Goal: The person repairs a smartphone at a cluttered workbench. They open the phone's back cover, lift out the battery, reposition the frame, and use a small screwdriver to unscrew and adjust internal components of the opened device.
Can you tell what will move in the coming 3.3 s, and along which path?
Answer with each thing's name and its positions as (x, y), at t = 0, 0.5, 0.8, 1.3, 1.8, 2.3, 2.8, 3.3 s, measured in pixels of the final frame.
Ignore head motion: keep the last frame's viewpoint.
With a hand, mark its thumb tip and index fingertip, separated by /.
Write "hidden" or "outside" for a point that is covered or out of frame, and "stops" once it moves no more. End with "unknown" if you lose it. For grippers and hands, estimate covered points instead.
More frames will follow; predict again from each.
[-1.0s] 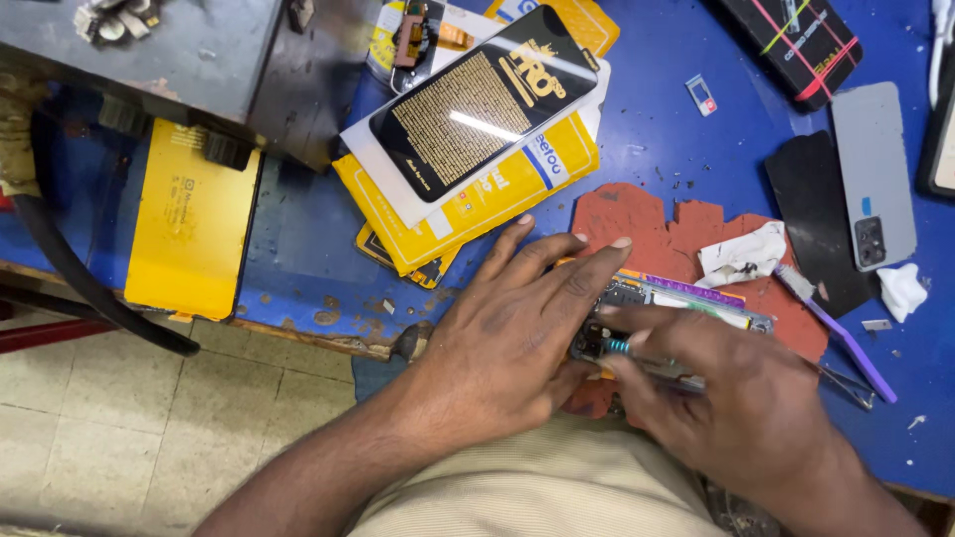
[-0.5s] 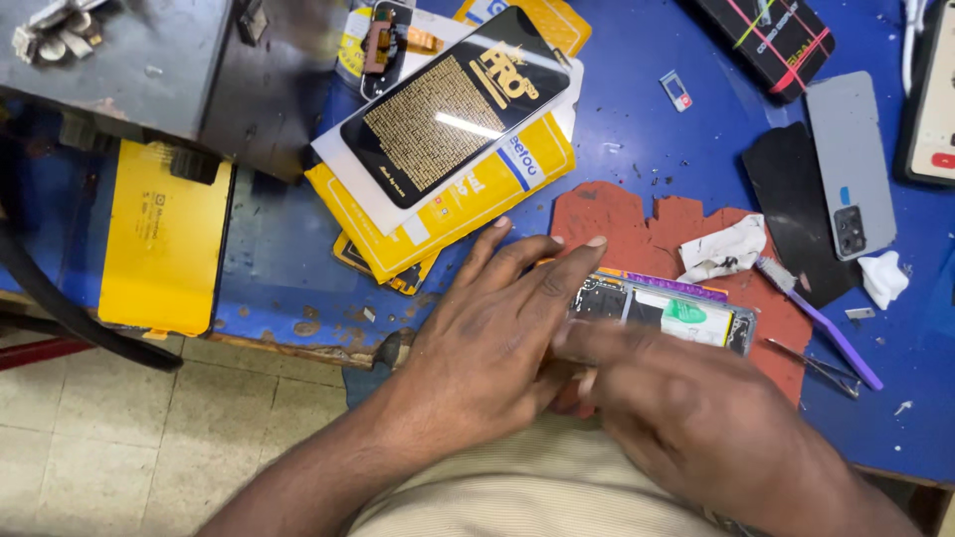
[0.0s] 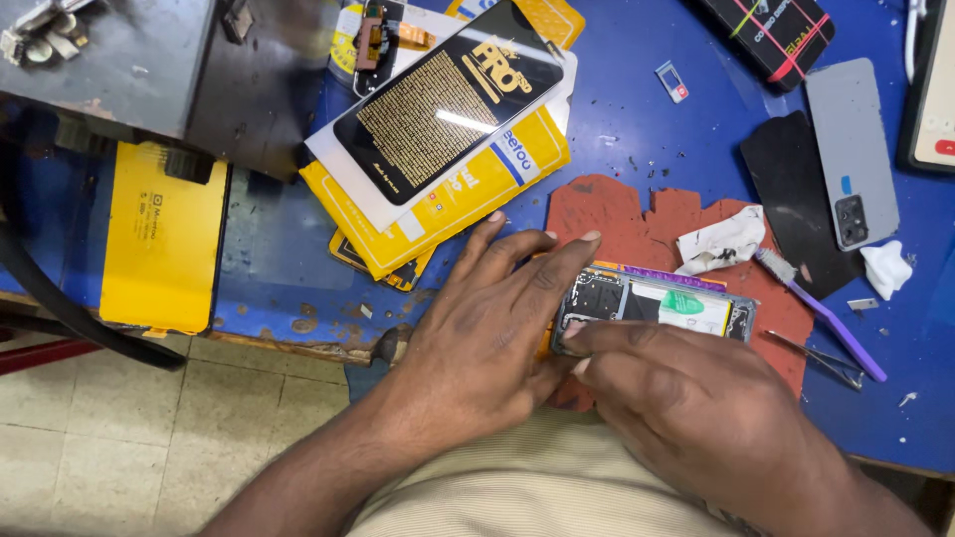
teal precision screwdriver: (710, 246) (777, 182) (780, 177) (676, 285) (678, 339) (731, 342) (882, 355) (854, 326)
left hand: (567, 372)/(586, 232) (577, 373)/(600, 232) (567, 322)/(573, 250) (563, 339)/(553, 309) (563, 335)/(550, 317) (589, 394)/(607, 273) (590, 370)/(609, 245) (593, 366)/(615, 242)
right hand: (587, 384)/(618, 368) (738, 192)/(818, 159) (739, 185)/(814, 152) (654, 295)/(725, 238) (637, 344)/(720, 312) (695, 342)/(792, 313) (826, 342)/(925, 329) (803, 321)/(891, 308)

